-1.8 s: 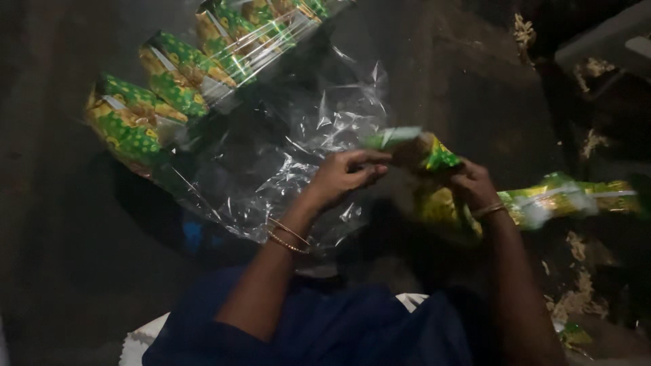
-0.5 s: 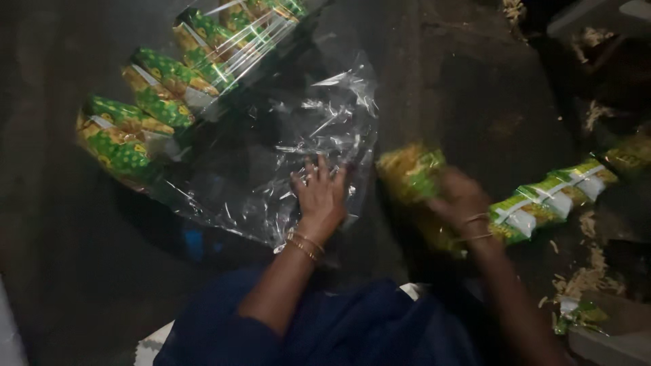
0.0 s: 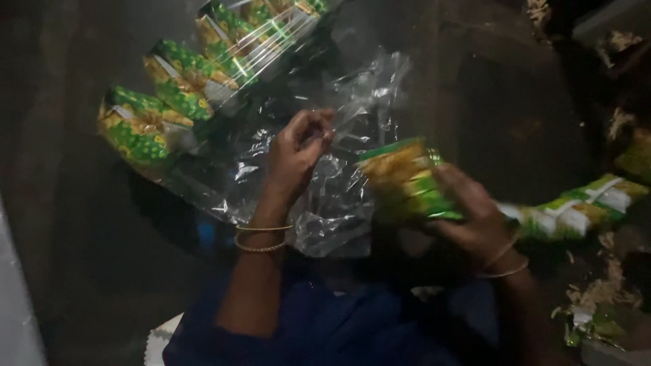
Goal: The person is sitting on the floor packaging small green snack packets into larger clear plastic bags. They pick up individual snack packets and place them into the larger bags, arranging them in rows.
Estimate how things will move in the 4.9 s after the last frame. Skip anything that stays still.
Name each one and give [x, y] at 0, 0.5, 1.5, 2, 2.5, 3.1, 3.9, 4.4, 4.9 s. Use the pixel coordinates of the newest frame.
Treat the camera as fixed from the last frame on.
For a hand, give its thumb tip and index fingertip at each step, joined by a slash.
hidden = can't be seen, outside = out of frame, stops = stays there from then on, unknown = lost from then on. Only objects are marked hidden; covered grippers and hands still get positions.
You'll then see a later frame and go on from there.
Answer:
large clear plastic bag with snack packets: [264, 122] [258, 129] [274, 115] [254, 111] [269, 110] [263, 101] [269, 93] [276, 84] [268, 81]
strip of green snack packets: [503, 219] [477, 154] [485, 143] [478, 143] [478, 142] [447, 170] [412, 151] [416, 146] [365, 167]
left hand: [328, 140]/[332, 136] [322, 214]/[334, 198] [372, 243]/[375, 232] [313, 132]/[329, 120] [328, 138]/[328, 127] [332, 124]/[332, 117] [306, 136]/[318, 122] [321, 139]/[322, 124] [299, 143]/[309, 132]
right hand: [418, 224]/[426, 170] [337, 135]/[338, 105] [351, 108]/[363, 75] [344, 96]/[362, 64] [339, 142]/[364, 93] [407, 159]/[387, 141] [331, 110]/[333, 94] [420, 172]/[423, 121] [351, 159]/[324, 142]

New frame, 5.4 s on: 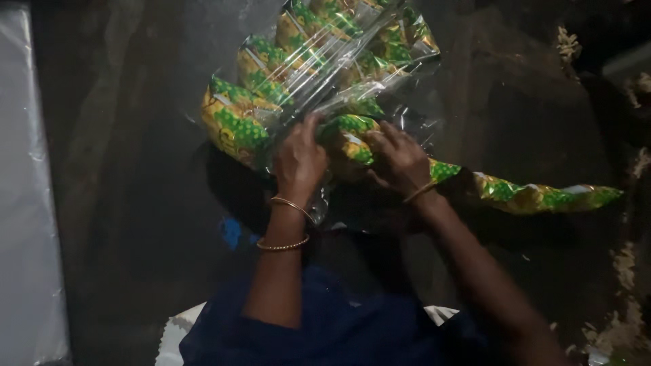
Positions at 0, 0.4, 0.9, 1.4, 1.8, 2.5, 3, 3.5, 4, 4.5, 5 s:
large clear plastic bag with snack packets: [325, 91] [321, 83] [317, 75] [325, 81] [336, 67] [321, 62] [313, 64] [311, 62] [322, 61] [311, 56] [315, 63]
strip of green snack packets: [392, 153] [379, 144] [374, 139] [372, 144] [349, 139] [326, 115] [306, 112] [303, 101] [319, 84] [311, 83] [302, 93]
left hand: [308, 144]/[315, 125] [330, 146]/[317, 124] [321, 152]/[323, 135] [314, 157]/[318, 135] [303, 158]/[317, 136] [264, 135]/[265, 127] [264, 138]/[262, 124] [276, 144]/[272, 125] [288, 156]/[281, 138] [278, 144]/[272, 136] [279, 139]/[269, 135]
right hand: [368, 170]/[373, 129] [339, 150]/[348, 119] [325, 134]/[338, 108] [449, 207]/[442, 171] [356, 174]/[335, 152] [318, 170]/[313, 112] [312, 172]/[311, 113] [308, 163]/[312, 109] [305, 126]/[316, 113] [333, 171]/[338, 132] [348, 213]/[327, 173]

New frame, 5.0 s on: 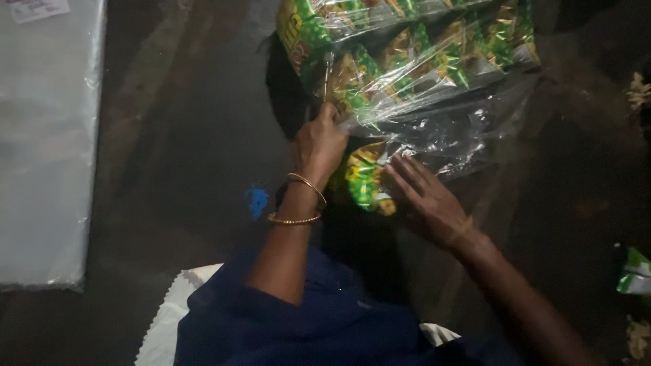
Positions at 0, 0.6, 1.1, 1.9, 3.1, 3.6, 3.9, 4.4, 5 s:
large clear plastic bag with snack packets: [409, 56] [412, 54] [413, 52] [399, 53] [374, 85] [383, 85] [431, 140] stops
strip of green snack packets: [412, 73] [402, 66] [399, 67] [394, 64] [377, 65] [399, 71] [440, 136] stops
left hand: [346, 121]/[337, 115] [327, 123]/[322, 113] [311, 118]/[311, 103] [322, 129]/[327, 86] [397, 191]/[406, 171] [372, 145]/[379, 105] [387, 134]/[381, 95] [409, 298]/[417, 286] [374, 262]/[369, 253]
right hand: [393, 212]/[387, 166] [359, 166]/[373, 119] [350, 152]/[379, 101] [339, 103]/[359, 81] [335, 162]/[326, 149] [384, 139]/[410, 134] [414, 271]/[431, 240] outside outside

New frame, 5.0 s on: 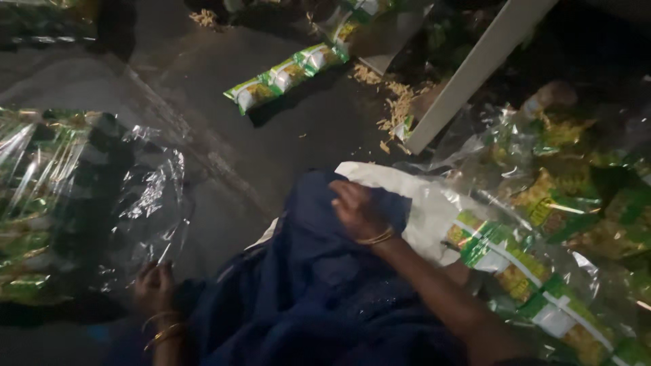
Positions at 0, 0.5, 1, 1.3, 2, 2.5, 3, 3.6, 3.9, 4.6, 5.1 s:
strip of green snack packets: [305, 66] [305, 66] [305, 66] [305, 66] [305, 66] [305, 66] [305, 66] [328, 65] [329, 93] [347, 147] [358, 138]
left hand: [166, 263]/[163, 263] [152, 260]/[153, 258] [156, 258]/[158, 258] [155, 259]/[157, 260] [159, 257]/[162, 256] [155, 253]/[152, 253] [180, 221]/[182, 217] [165, 206]/[181, 195] [192, 208]/[179, 191] [235, 215]/[223, 198] [244, 213]/[227, 198]
right hand: [336, 206]/[334, 190] [286, 245]/[287, 234] [279, 247]/[278, 235] [278, 248]/[277, 237] [276, 244]/[277, 234] [276, 244]/[278, 233] [274, 250]/[268, 236] [241, 118]/[216, 82] [231, 146]/[233, 144] [352, 145]/[364, 135] [345, 90]/[344, 80]

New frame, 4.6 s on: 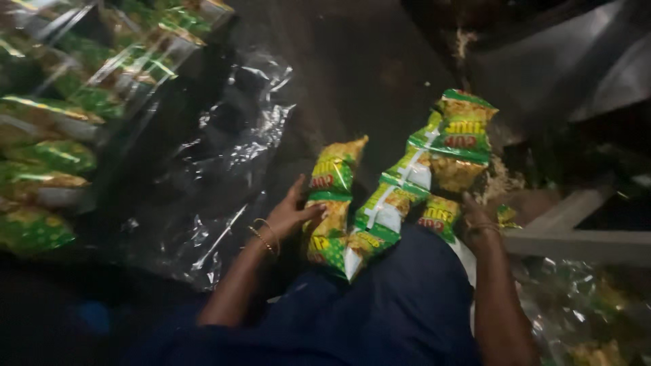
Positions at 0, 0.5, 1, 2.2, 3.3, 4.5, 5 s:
large clear plastic bag with snack packets: [107, 127] [107, 127] [107, 127] [65, 105] outside [26, 107] [16, 114]
strip of green snack packets: [407, 178] [422, 176] [395, 197] [438, 147] [400, 177] [421, 180] [421, 167]
left hand: [321, 208]/[299, 176] [329, 211]/[305, 178] [314, 191]/[290, 160] [221, 147]/[224, 141] [288, 178]/[282, 164] [236, 149]/[233, 133] [243, 147]/[238, 130]
right hand: [459, 193]/[468, 188] [483, 137]/[481, 125] [330, 246]/[355, 198] [332, 164]/[335, 118] [240, 118]/[259, 92] [236, 101]/[249, 69] [338, 177]/[334, 122]

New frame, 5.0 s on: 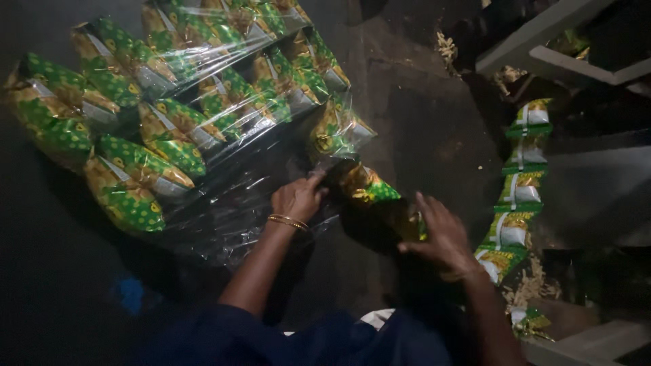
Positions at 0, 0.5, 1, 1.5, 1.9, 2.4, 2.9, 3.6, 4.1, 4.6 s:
large clear plastic bag with snack packets: [193, 117] [207, 121] [205, 114] [199, 112] [197, 101] [197, 104] [206, 99] [212, 100] [209, 103] [216, 101]
strip of green snack packets: [458, 254] [422, 226] [403, 216] [385, 208] [373, 206] [368, 237] [354, 199] [325, 203] [318, 193] [333, 206]
left hand: [323, 189]/[322, 173] [324, 171]/[326, 167] [301, 153]/[303, 145] [298, 170]/[306, 151] [282, 179]/[290, 167] [279, 179]/[288, 166] [248, 162]/[250, 142] [232, 165]/[226, 152] [242, 188]/[246, 173] [246, 190]/[249, 173]
right hand: [399, 244]/[410, 193] [366, 225]/[347, 205] [335, 203]/[330, 166] [312, 176]/[318, 143] [306, 170]/[324, 125] [355, 241]/[336, 218] [303, 211]/[301, 165] [267, 189]/[275, 149] [259, 172]/[274, 142] [372, 249]/[359, 211]

